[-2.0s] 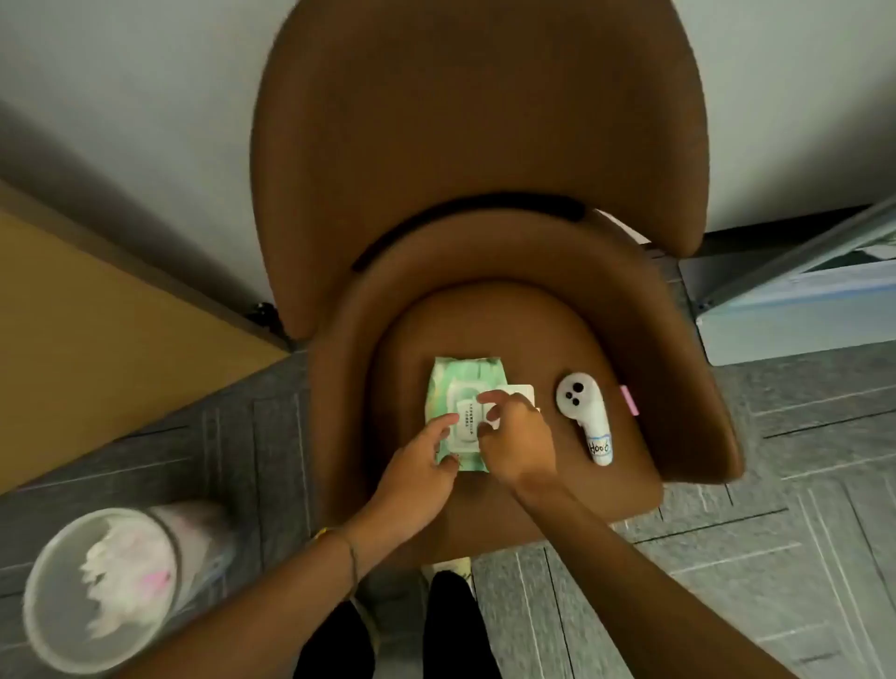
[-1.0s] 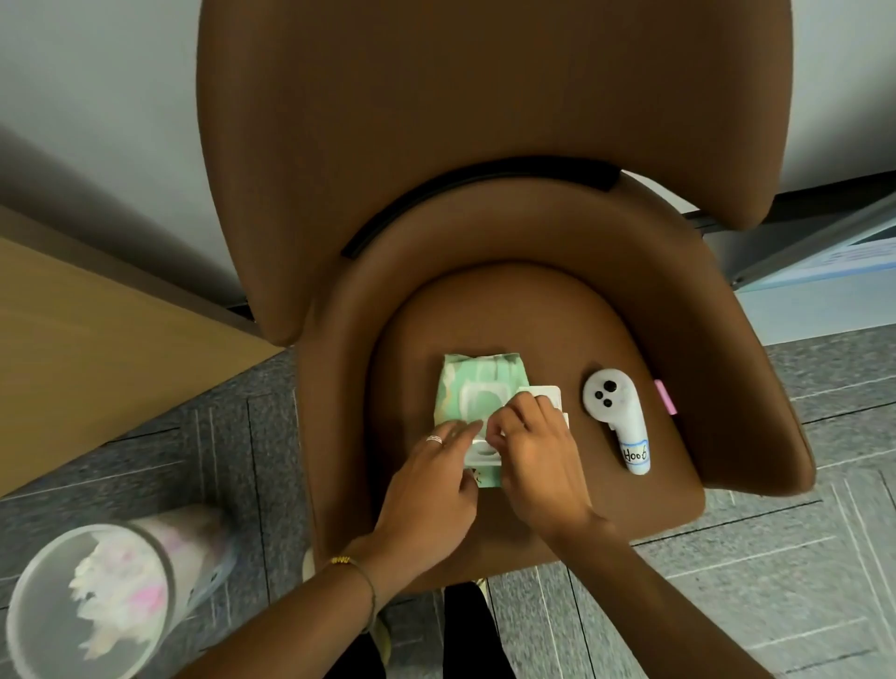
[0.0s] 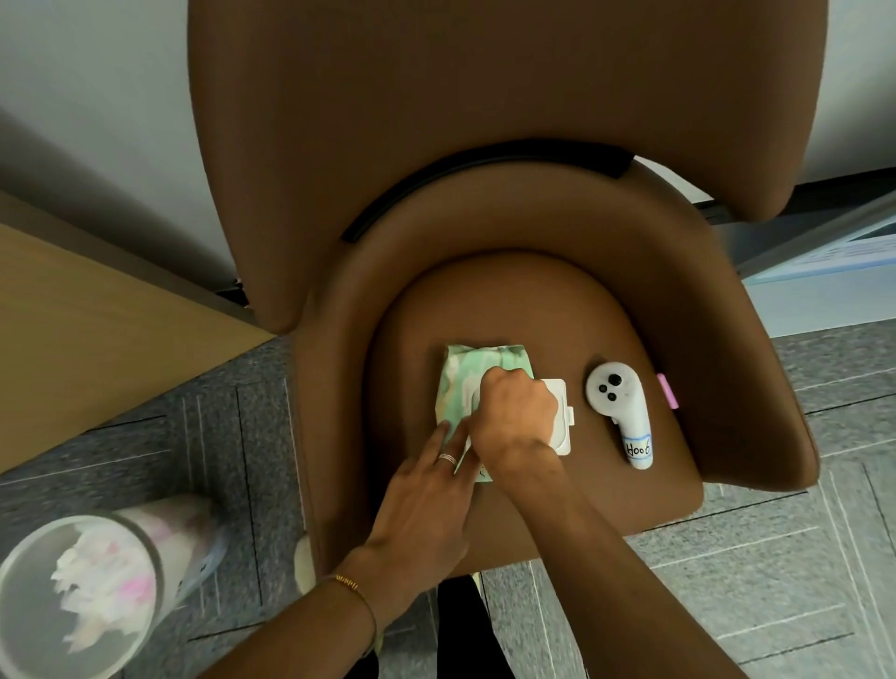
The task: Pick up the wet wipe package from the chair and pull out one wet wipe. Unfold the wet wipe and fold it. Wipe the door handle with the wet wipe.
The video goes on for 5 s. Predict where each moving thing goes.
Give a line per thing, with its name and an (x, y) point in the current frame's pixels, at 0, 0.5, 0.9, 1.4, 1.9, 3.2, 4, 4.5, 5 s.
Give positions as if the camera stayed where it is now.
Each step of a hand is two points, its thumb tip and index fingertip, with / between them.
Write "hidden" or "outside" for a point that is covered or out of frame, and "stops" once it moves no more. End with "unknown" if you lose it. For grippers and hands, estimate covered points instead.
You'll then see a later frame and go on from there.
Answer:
left hand: (465, 498)/(488, 426) (462, 496)/(490, 428) (464, 463)/(482, 420) (462, 478)/(482, 427) unknown
right hand: (484, 412)/(493, 390) (510, 408)/(502, 412) (483, 398)/(521, 409) (547, 390)/(535, 400) unknown

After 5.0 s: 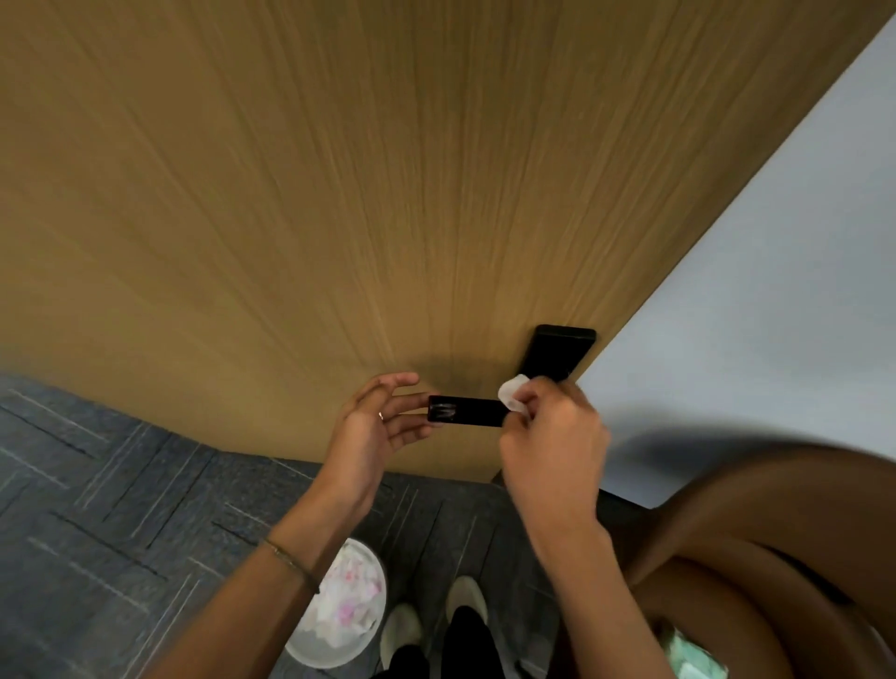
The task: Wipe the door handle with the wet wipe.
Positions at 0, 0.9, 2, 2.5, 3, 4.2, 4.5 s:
white wet wipe: (515, 393) (497, 370) (587, 335) (573, 374) (561, 388) (489, 426) (462, 416)
left hand: (389, 379)/(418, 380) (390, 393)/(421, 392) (401, 395)/(425, 390) (402, 397)/(426, 391) (399, 399)/(424, 391) (434, 435)/(453, 433) (466, 422)/(475, 434)
right hand: (520, 414)/(514, 399) (501, 389)/(500, 373) (613, 345)/(598, 332) (579, 379)/(583, 370) (556, 401)/(556, 392) (482, 428)/(497, 435) (476, 455)/(477, 436)

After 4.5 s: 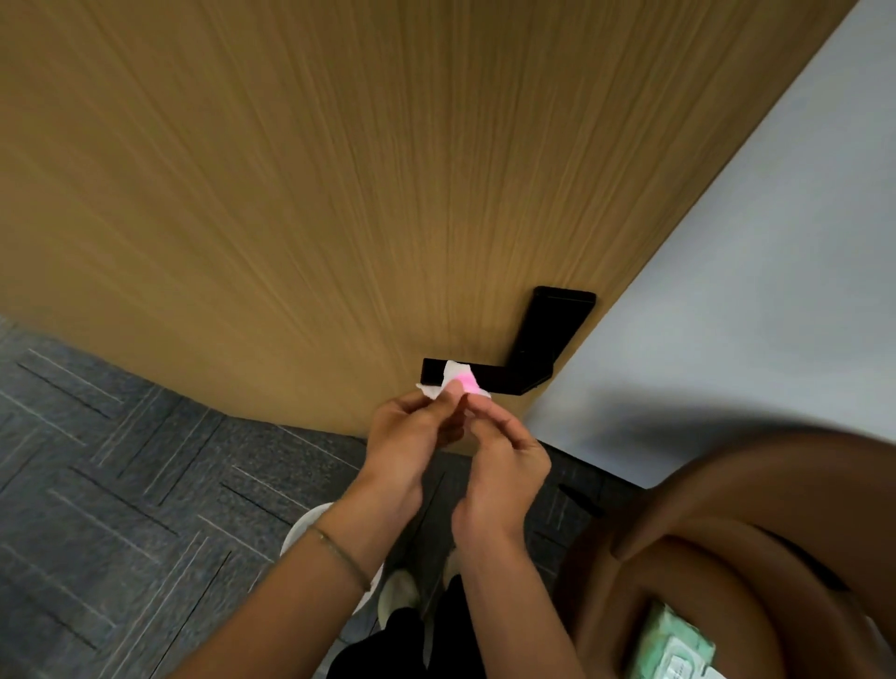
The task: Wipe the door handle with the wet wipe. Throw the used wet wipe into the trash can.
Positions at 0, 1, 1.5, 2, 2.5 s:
white wet wipe: (456, 381) (519, 342) (521, 367) (368, 399) (268, 615)
left hand: (460, 386)/(469, 398) (534, 342)/(522, 338) (533, 366)/(523, 366) (377, 394)/(377, 395) (271, 609)/(271, 620)
right hand: (470, 420)/(471, 401) (533, 393)/(524, 372) (524, 386)/(527, 381) (526, 387)/(530, 381) (542, 474)/(535, 458)

